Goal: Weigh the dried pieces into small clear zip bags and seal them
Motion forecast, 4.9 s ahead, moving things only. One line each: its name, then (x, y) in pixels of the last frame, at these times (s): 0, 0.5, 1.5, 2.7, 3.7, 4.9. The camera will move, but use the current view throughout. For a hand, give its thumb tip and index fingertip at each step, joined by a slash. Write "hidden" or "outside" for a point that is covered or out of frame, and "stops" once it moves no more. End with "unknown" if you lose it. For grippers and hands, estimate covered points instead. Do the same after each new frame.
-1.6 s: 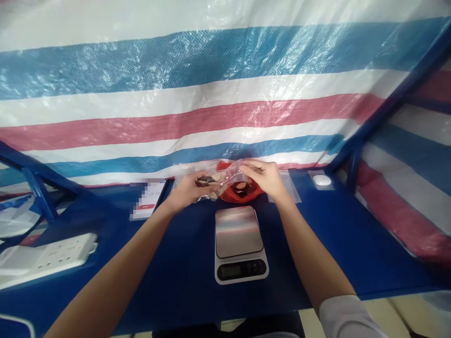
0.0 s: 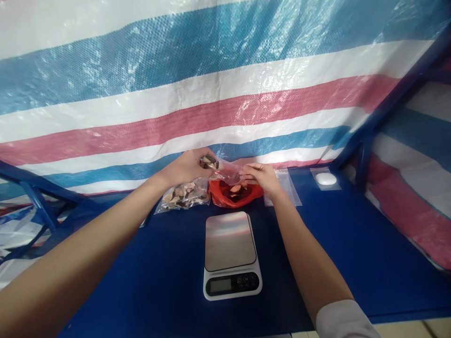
left hand: (219, 172)/(217, 165) (218, 171)/(218, 164) (217, 165)/(217, 161) (212, 164)/(212, 167) (213, 162)/(210, 166) (211, 162)/(207, 166)
right hand: (242, 167)/(242, 169) (237, 173)/(237, 175) (236, 178)/(235, 180) (239, 179)/(236, 181) (235, 180)/(236, 180) (239, 177)/(240, 177)

